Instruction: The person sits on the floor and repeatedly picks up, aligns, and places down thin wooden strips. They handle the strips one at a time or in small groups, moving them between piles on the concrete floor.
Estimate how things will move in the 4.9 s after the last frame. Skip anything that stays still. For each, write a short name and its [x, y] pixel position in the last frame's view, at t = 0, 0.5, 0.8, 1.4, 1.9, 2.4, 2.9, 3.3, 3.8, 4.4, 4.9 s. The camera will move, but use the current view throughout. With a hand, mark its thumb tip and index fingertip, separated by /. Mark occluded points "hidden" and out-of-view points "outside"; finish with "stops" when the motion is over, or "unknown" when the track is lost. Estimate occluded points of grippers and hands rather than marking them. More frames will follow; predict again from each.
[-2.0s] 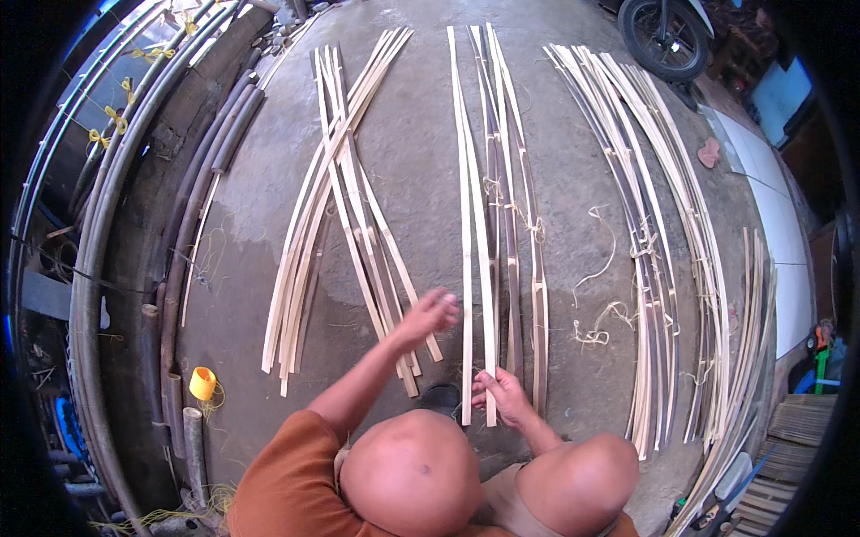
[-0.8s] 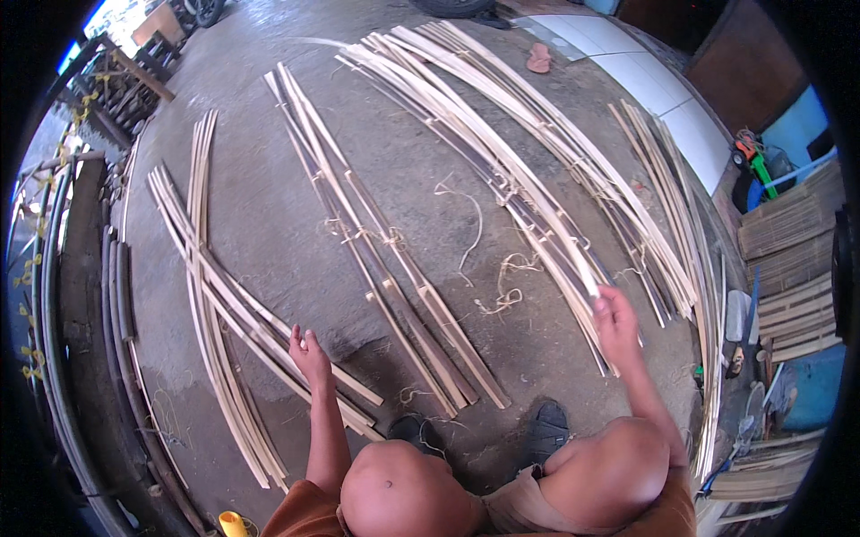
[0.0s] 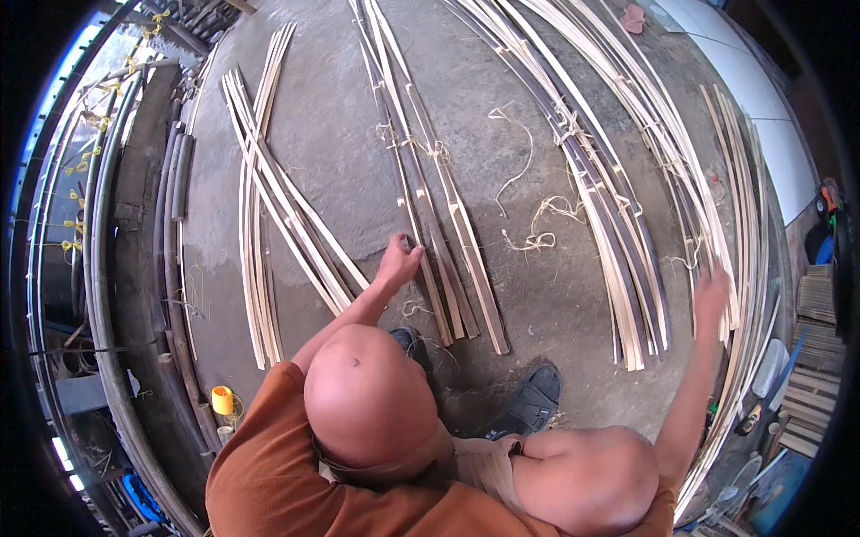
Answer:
small bundle of bamboo strips: [400, 175] [400, 175] [400, 175] [400, 175] [400, 175] [400, 175] [403, 180] [395, 175] [358, 188] [409, 155] [462, 207]
tied bundle of bamboo strips: [441, 154] [441, 154] [445, 154] [442, 148] [433, 143] [431, 140] stops
left hand: [420, 246]/[402, 235] [427, 252]/[411, 236] [426, 249]/[416, 237] [420, 246]/[425, 248] [422, 245]/[427, 247] [422, 246]/[427, 249] [422, 245]/[427, 248] [419, 257]/[423, 260] [346, 146]/[351, 149] [393, 123]/[396, 128] [469, 227]/[470, 224]
right hand: [707, 271]/[716, 260] [503, 296]/[504, 294] [498, 296]/[502, 295] [499, 290]/[499, 291] [482, 276]/[482, 276] [482, 274]/[483, 273] [483, 282]/[485, 267] [430, 315]/[431, 317] [442, 377]/[452, 373] [530, 407]/[535, 399] [501, 311]/[506, 299]

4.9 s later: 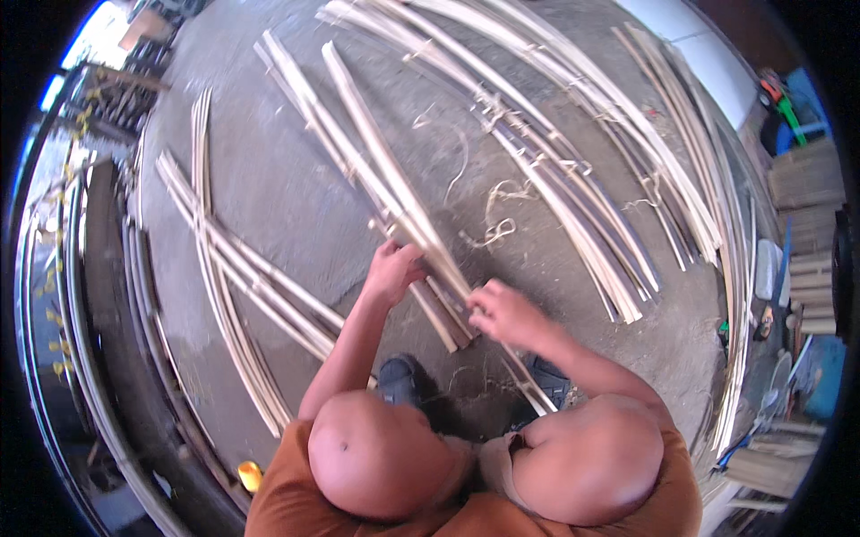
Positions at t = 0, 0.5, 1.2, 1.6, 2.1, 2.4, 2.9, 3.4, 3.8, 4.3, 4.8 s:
small bundle of bamboo strips: [403, 231] [408, 243] [401, 244] [393, 237] [387, 226] [393, 227] [392, 221] [398, 214] [389, 205] [377, 206] [343, 176]
piece of pale twine: hidden hidden [474, 314] [473, 306] [471, 295] [487, 313] [496, 289] [477, 298] [474, 282] [450, 344] hidden
left hand: [418, 247]/[418, 243] [423, 254]/[427, 252] [412, 249]/[417, 245] [412, 247]/[412, 242] [402, 229]/[402, 227] [410, 227]/[410, 228] [409, 221]/[411, 223] [417, 219]/[417, 224] [421, 222]/[422, 225] [418, 224]/[422, 225] [346, 160]/[354, 157]
right hand: [476, 316]/[476, 302] [484, 326]/[489, 321] [488, 316]/[493, 312] [488, 309]/[485, 315] [485, 297]/[487, 292] [503, 313]/[505, 313] [530, 273]/[524, 280] [482, 306]/[482, 298] [480, 324]/[487, 317] [468, 339]/[468, 339] [522, 377]/[509, 375]

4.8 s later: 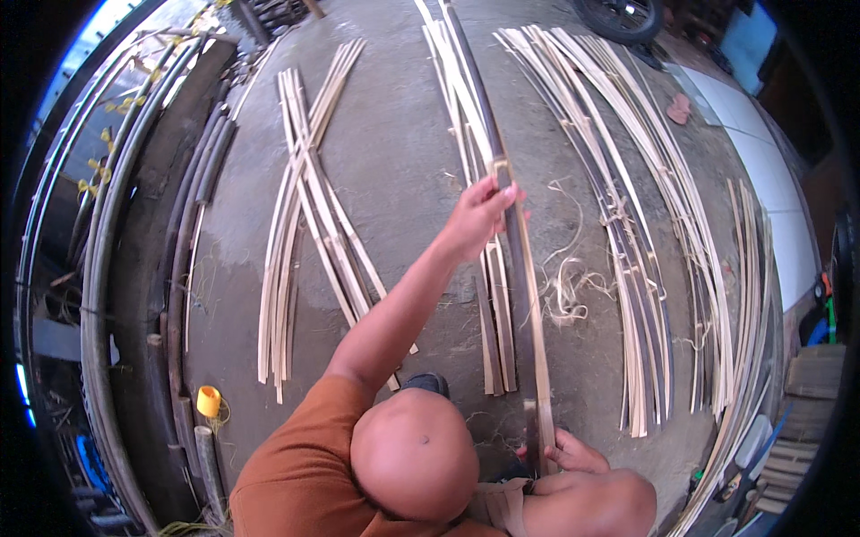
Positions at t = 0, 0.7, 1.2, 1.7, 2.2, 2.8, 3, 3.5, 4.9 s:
small bundle of bamboo strips: [508, 201] [456, 224] [461, 223] [461, 223] hidden hidden hidden hidden hidden
dark bamboo strip: hidden [433, 223] [278, 203] [285, 210] [279, 207] [279, 207] hidden hidden hidden
pale bamboo strip: hidden hidden [447, 216] [439, 216] [412, 225] [313, 218] [319, 217] [322, 230] hidden
pale bamboo strip: hidden hidden [463, 215] [465, 215] [469, 230] [463, 224] [466, 234] [459, 238] [701, 213]
left hand: [511, 189]/[516, 189] [470, 286]/[470, 285] [297, 244]/[295, 242] [310, 246]/[306, 249] [426, 267]/[436, 271] [329, 228]/[336, 234] [330, 228]/[329, 230] [469, 292]/[473, 298] [286, 258]/[279, 253]
right hand: [545, 442]/[529, 437] [467, 325]/[460, 344] [489, 343]/[481, 358] [481, 352]/[475, 359] [481, 335]/[474, 338] [485, 339]/[474, 342] [480, 342]/[475, 344] [475, 342]/[479, 341] [706, 330]/[711, 330]

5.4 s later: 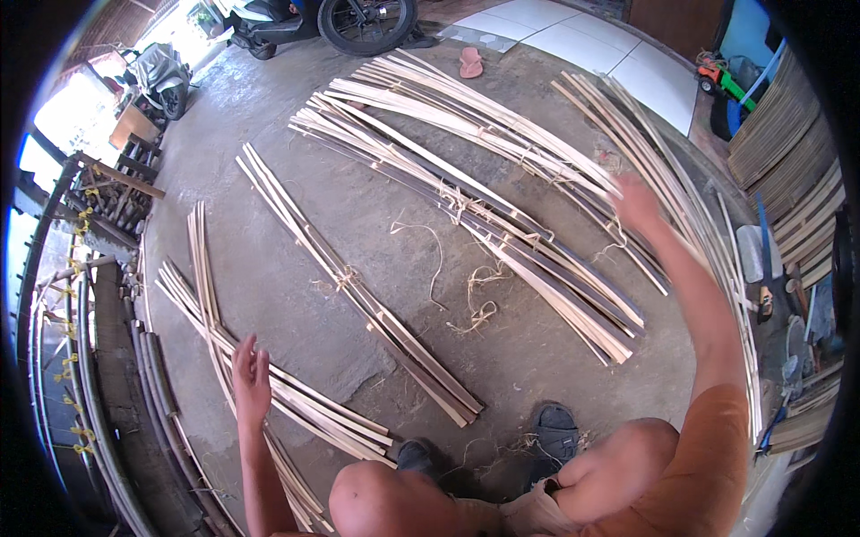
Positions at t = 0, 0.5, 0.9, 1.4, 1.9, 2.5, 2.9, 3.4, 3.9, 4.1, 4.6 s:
small bundle of dark and pale bamboo strips: [352, 298] [352, 298] [352, 298] [339, 294] [368, 303] [399, 302] [417, 311] [415, 312] [413, 316] [413, 316] [420, 325]
tied bundle of bamboo strips: [351, 277] [351, 277] [352, 277] [338, 241] [369, 253] stops
piece of pale twine: [325, 287] [325, 287] [325, 287] [325, 287] [325, 287] [325, 287] [325, 287] [476, 322] [472, 354] [481, 348] [489, 345]
left hand: [257, 357]/[248, 341] [367, 223]/[362, 202] [361, 329]/[355, 336] [390, 324]/[367, 327] [411, 322]/[408, 325] [381, 288]/[376, 300] [408, 303]/[396, 305] [417, 307]/[407, 308] [417, 313]/[403, 312] [419, 312]/[406, 308] [404, 307]/[399, 305]
right hand: [607, 198]/[611, 184] [464, 396]/[461, 368] [472, 394]/[472, 378] [467, 358]/[462, 343] [480, 350]/[482, 331] [563, 436]/[579, 428] [527, 406]/[524, 390] [470, 353]/[469, 343] [472, 352]/[472, 359] [476, 338]/[471, 352] [492, 327]/[495, 350]

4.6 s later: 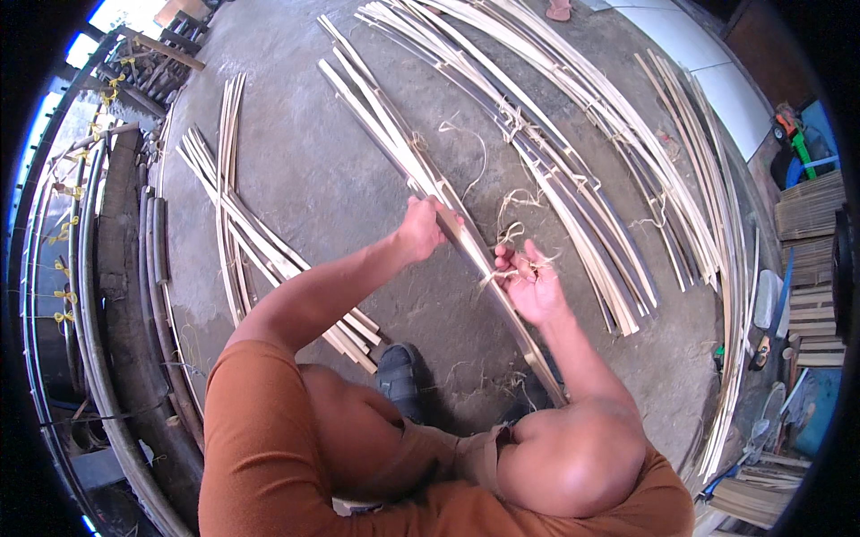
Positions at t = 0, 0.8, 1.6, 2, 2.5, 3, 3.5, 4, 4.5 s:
small bundle of dark and pale bamboo strips: [453, 223] [452, 188] [446, 195] [437, 176] [396, 175] [372, 145] [387, 177] [395, 186] [392, 190]
piece of pale twine: [509, 271] [495, 253] [477, 249] hidden hidden hidden hidden hidden hidden
left hand: [441, 202]/[435, 200] [456, 162]/[444, 162] [441, 168]/[426, 163] [441, 169]/[427, 166] [375, 133]/[368, 138] [332, 108]/[329, 119] [441, 242]/[436, 245] [405, 239]/[405, 237] [423, 257]/[426, 255]
right hand: [527, 247]/[523, 270] [506, 239]/[503, 240] [471, 269]/[479, 253] [471, 285]/[492, 278] [542, 310]/[551, 262] [463, 310]/[473, 326] [450, 279]/[450, 301] [460, 290]/[461, 297] [456, 300]/[455, 306]

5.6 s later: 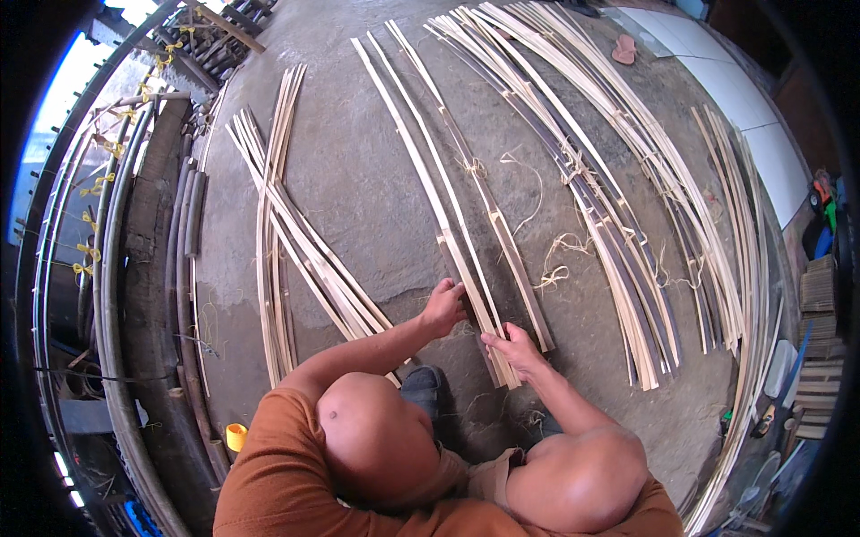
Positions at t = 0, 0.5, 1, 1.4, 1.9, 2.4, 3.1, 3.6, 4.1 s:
small bundle of dark and pale bamboo strips: [445, 215] [432, 221] [429, 216] [432, 220] [425, 221] [426, 221] [425, 220] [434, 218] [431, 209]
pale bamboo strip: [456, 208] [474, 187] [512, 185] [517, 188] [514, 191] [524, 187] [447, 210] [451, 213] [650, 169]
right hand: [484, 334]/[489, 333] [483, 339]/[488, 338] [483, 332]/[489, 339] [494, 329]/[500, 334] [488, 337]/[490, 343] [501, 326]/[507, 333] [492, 326]/[495, 329] [504, 327]/[511, 329] [684, 293]/[688, 283]

